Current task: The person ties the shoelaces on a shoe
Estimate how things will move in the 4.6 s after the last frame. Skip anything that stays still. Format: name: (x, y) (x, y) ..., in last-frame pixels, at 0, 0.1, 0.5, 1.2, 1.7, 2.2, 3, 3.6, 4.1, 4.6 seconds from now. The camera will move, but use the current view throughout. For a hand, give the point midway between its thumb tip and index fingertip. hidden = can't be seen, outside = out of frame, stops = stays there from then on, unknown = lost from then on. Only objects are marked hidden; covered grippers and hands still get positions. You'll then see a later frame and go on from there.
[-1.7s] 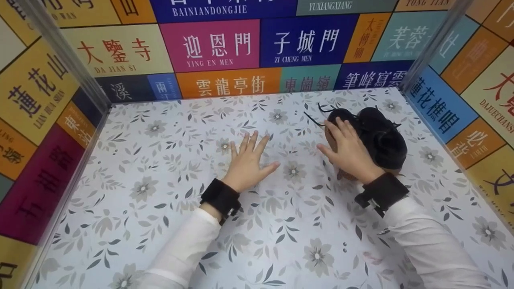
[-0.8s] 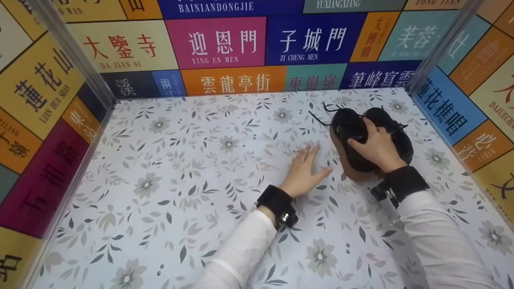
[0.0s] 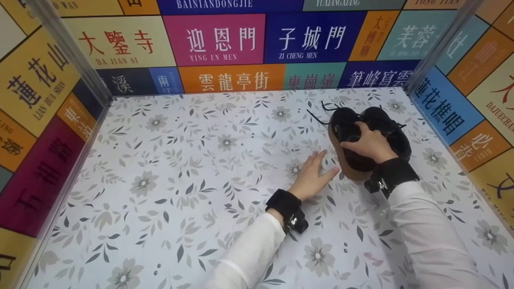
black shoe with brown sole and black laces: (349, 143) (349, 143) (349, 143) (346, 144) (340, 147) (337, 148) (322, 146) (306, 133) (292, 133) (280, 149)
left hand: (336, 155) (336, 155) (334, 156) (333, 156) (331, 161) (331, 157) (318, 151) (299, 139) (283, 138) (269, 150)
right hand: (354, 129) (353, 130) (355, 130) (355, 131) (350, 133) (348, 134) (341, 128) (329, 127) (316, 131) (305, 150)

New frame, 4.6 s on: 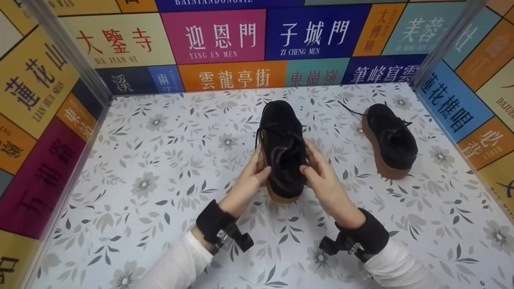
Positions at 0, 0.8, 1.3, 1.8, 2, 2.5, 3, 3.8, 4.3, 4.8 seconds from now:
black shoe with brown sole and black laces: (282, 150) (278, 178) (278, 187) stops
left hand: (270, 150) (268, 179) (269, 187) (269, 186) (269, 185) (267, 178) (275, 163) (274, 140) (274, 130) (290, 124)
right hand: (307, 150) (299, 179) (298, 186) (298, 185) (299, 183) (301, 175) (294, 164) (295, 145) (293, 139) (289, 139)

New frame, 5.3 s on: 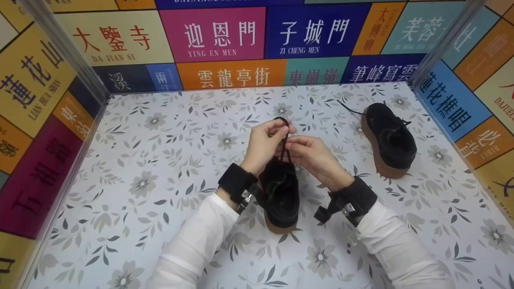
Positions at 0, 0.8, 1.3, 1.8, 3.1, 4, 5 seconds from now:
left hand: (296, 123) (301, 127) (299, 130) (266, 125) (261, 153) (279, 152) (290, 165)

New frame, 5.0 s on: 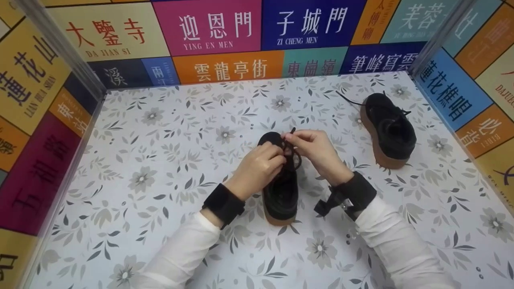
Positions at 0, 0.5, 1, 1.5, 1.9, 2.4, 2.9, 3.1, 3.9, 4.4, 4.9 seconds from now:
left hand: (288, 157) (288, 162) (278, 152) (285, 156) (283, 155) (272, 145) (248, 134) (241, 135) (218, 144) (205, 150) (196, 158)
right hand: (288, 133) (289, 135) (289, 135) (288, 134) (287, 135) (288, 136) (288, 138) (289, 138) (298, 147) (307, 151) (313, 157)

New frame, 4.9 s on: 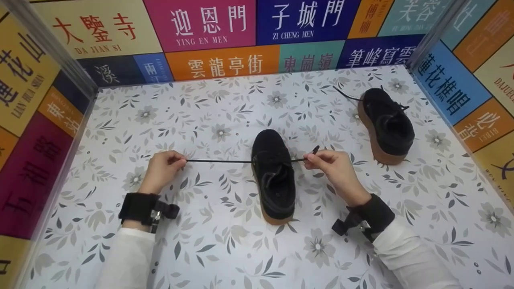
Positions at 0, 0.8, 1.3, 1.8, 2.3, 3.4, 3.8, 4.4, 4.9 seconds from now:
left hand: (191, 157) (192, 168) (205, 171) (207, 178) (217, 168) (266, 163) (265, 157) (272, 153) (280, 151)
right hand: (310, 155) (314, 159) (310, 152) (309, 150) (307, 150) (294, 141) (294, 141) (290, 139) (285, 138)

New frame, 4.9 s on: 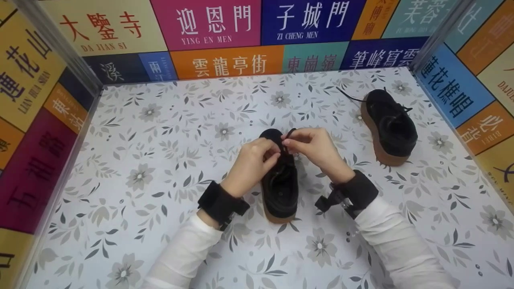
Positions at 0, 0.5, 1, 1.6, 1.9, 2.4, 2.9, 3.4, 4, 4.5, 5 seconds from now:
left hand: (283, 150) (287, 147) (289, 147) (291, 145) (290, 143) (288, 139) (282, 144) stops
right hand: (288, 137) (285, 138) (283, 136) (284, 135) (284, 135) (284, 135) (285, 137) (286, 137) (287, 152) stops

